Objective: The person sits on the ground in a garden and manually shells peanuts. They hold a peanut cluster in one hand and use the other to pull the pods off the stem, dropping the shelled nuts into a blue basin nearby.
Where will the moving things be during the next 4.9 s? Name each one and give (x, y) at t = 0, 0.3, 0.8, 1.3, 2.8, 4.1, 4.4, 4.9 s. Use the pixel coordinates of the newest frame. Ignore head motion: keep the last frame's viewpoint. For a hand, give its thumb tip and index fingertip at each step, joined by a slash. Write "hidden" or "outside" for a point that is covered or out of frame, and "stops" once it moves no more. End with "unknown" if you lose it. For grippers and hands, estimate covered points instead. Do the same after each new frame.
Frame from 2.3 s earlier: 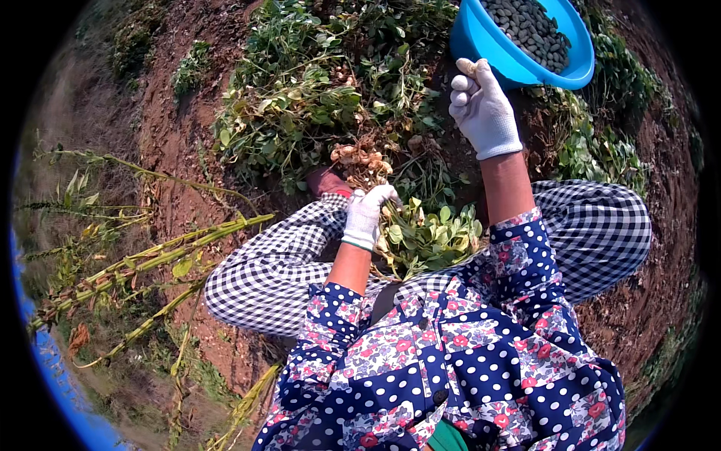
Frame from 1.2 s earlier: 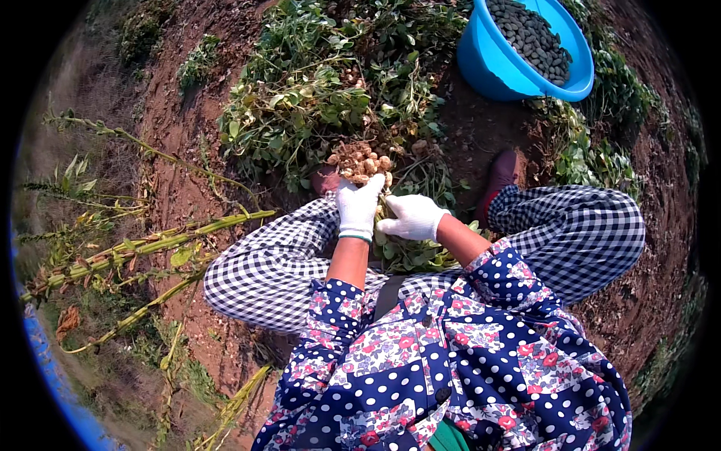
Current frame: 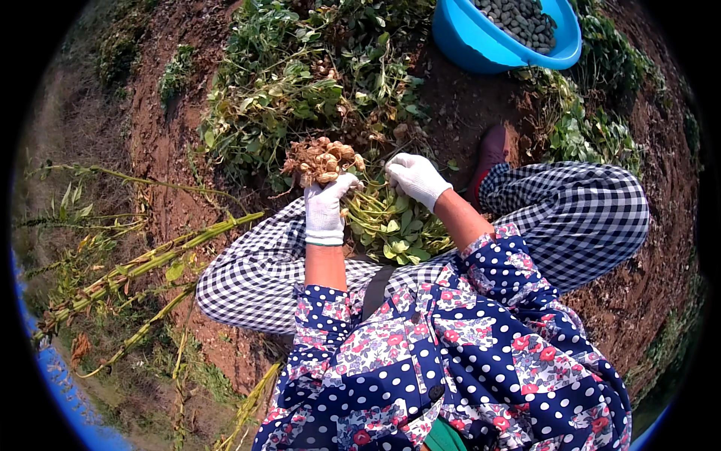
left hand: (347, 178)/(345, 172) (354, 180)/(348, 167) (336, 176)/(334, 171) (361, 187)/(355, 169) (354, 172)/(348, 166) (344, 190)/(347, 165) (328, 182)/(341, 152) (341, 180)/(341, 175)
right hand: (387, 164)/(386, 170) (371, 167)/(369, 153) (371, 221)/(363, 225) (362, 181)/(366, 173) (387, 128)/(389, 130) (558, 13)/(569, 12) (395, 132)/(407, 103) (365, 218)/(370, 206)

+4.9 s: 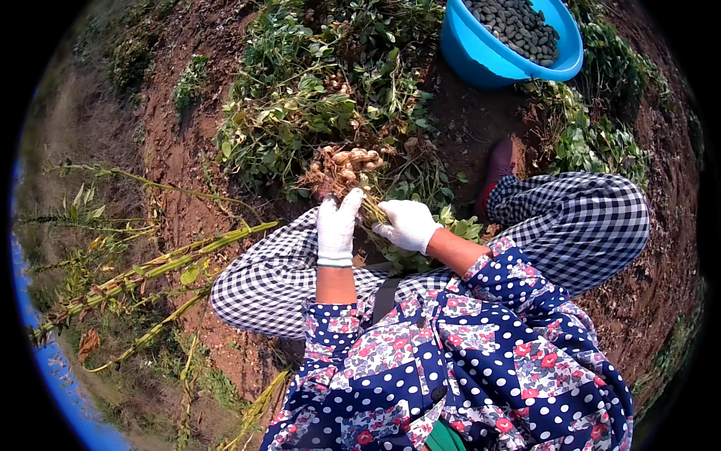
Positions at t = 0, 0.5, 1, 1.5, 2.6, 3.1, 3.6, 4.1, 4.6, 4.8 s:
leafy peanut plant with pods: (374, 207) (385, 229) (381, 232) (392, 241) (399, 245) (398, 252) (393, 255) (395, 255) (383, 228) (381, 226)
small handful of peanut pods: hidden hidden hidden (421, 178) (414, 187) (396, 223) (429, 161) (459, 100) (481, 50) (550, 8)
left hand: (354, 191)/(354, 187) (361, 230)/(355, 201) (381, 228)/(368, 200) (337, 226)/(362, 212) (381, 255)/(384, 228) (394, 273)/(395, 239) (391, 275)/(396, 242) (392, 269)/(394, 241) (357, 208)/(359, 197) (358, 203)/(360, 194)
right hand: (376, 228)/(382, 217) (393, 177)/(393, 174) (374, 212)/(389, 201) (419, 161)/(418, 187) (419, 172)/(399, 186) (391, 242)/(377, 233) (380, 241)/(369, 241) (373, 230)/(373, 241) (485, 48)/(474, 50) (548, 14)/(543, 21)

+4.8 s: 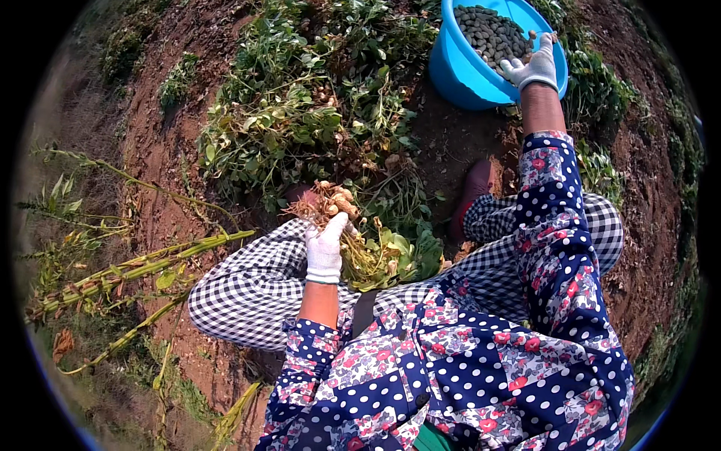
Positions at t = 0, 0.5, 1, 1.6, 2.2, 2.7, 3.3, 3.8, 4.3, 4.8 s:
leafy peanut plant with pods: (360, 239) (373, 243) (369, 252) (363, 256) (370, 269) (361, 256) (360, 263) (364, 253) (370, 244) (376, 247)
small handful of peanut pods: hidden hidden hidden hidden hidden (360, 233) hidden hidden (534, 92) hidden
left hand: (339, 216)/(341, 207) (354, 241)/(347, 205) (367, 254)/(363, 225) (313, 239)/(342, 230) (336, 247)/(360, 232) (338, 264)/(351, 233) (340, 267)/(352, 236) (330, 246)/(338, 229) (343, 231)/(354, 227) (336, 231)/(359, 231)
right hand: (539, 42)/(533, 49) (471, 94)/(456, 90) (365, 227)/(363, 215) (398, 186)/(386, 206) (354, 243)/(339, 237) (357, 217)/(355, 228) (355, 236)/(345, 241) (422, 134)/(421, 133) (538, 81)/(534, 72) (615, 62)/(609, 58)

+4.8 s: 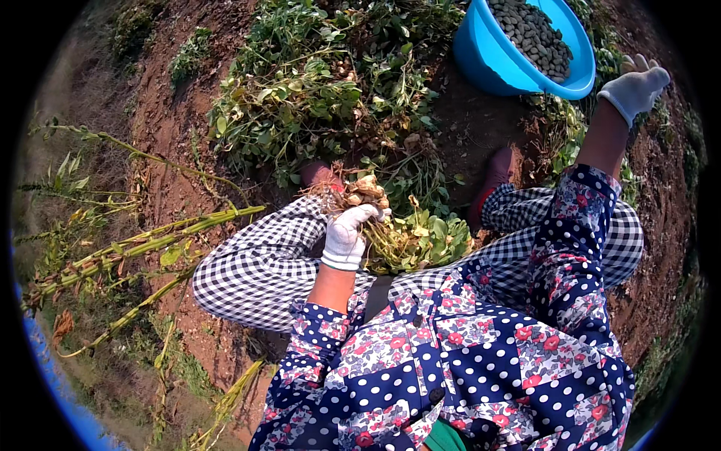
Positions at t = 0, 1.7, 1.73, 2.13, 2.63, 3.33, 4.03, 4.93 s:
leafy peanut plant with pods: (392, 228) (383, 231) (384, 231) (379, 240) (374, 234) (175, 99) hidden hidden
single peanut pod: hidden hidden hidden (391, 169) (387, 184) (380, 211) hidden hidden
left hand: (351, 209)/(376, 210) (346, 231)/(361, 198) (346, 231)/(363, 199) (339, 229)/(351, 210) (336, 208)/(347, 190) (90, 136)/(100, 116) (411, 244)/(403, 221) (411, 173)/(380, 140)
right hand: (646, 66)/(639, 61) (394, 184)/(383, 180) (384, 191)/(376, 185) (399, 157)/(382, 172) (363, 220)/(371, 201) (378, 216)/(389, 239) (547, 34)/(576, 39) (431, 178)/(426, 175)

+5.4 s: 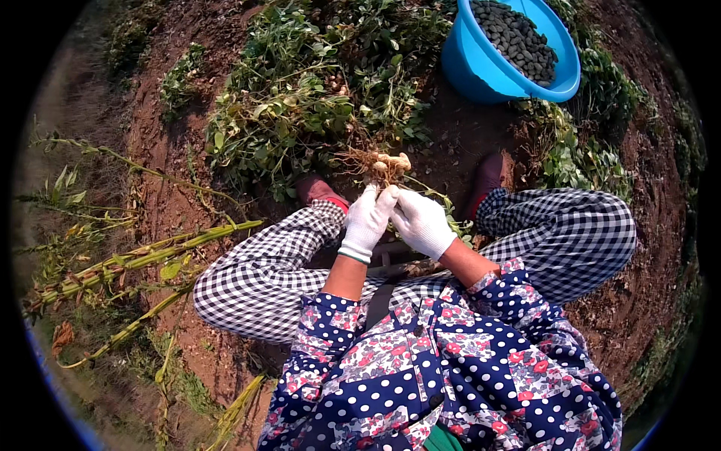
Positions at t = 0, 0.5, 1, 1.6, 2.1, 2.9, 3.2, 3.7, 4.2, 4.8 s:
leafy peanut plant with pods: (397, 186) (371, 216) (356, 227) (363, 235) (354, 217) hidden hidden hidden hidden hidden
single peanut pod: hidden hidden hidden (368, 208) (421, 171) hidden hidden hidden (382, 223) (385, 222)
left hand: (391, 190)/(380, 187) (339, 212)/(336, 182) (320, 220)/(323, 191) (333, 232)/(338, 199) (316, 185)/(325, 184) (381, 216)/(396, 238) (398, 242)/(399, 243) (393, 230)/(391, 234) (390, 222)/(389, 231) (392, 226)/(392, 219)
right hand: (390, 211)/(399, 206) (368, 239)/(369, 198) (387, 206)/(385, 193) (374, 220)/(372, 196) (420, 178)/(421, 166) (386, 218)/(378, 217) (385, 212)/(363, 232) (385, 197)/(377, 222) (385, 191)/(376, 222) (385, 191)/(380, 219)

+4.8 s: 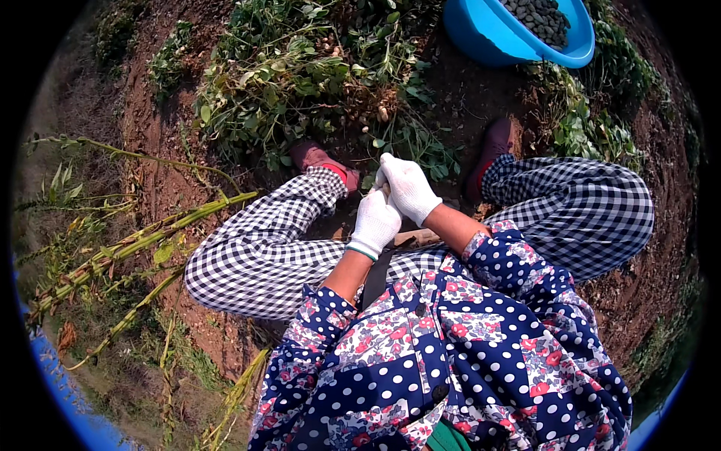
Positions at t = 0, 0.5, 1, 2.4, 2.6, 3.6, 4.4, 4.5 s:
single peanut pod: (384, 188) (380, 196) (375, 188) (371, 186) (372, 185) (357, 177) (361, 179) (353, 177)
left hand: (392, 193)/(392, 185) (385, 203)/(389, 203) (369, 194)/(380, 195) (366, 191)/(365, 186) (365, 187)/(366, 187) (346, 180)/(361, 181) (350, 183)/(362, 181) (343, 181)/(356, 179)
right hand: (383, 155)/(378, 185) (384, 191)/(377, 192) (382, 196)/(374, 183) (376, 186)/(372, 188) (379, 186)/(372, 182) (380, 171)/(383, 185) (372, 173)/(369, 179) (377, 169)/(371, 169)

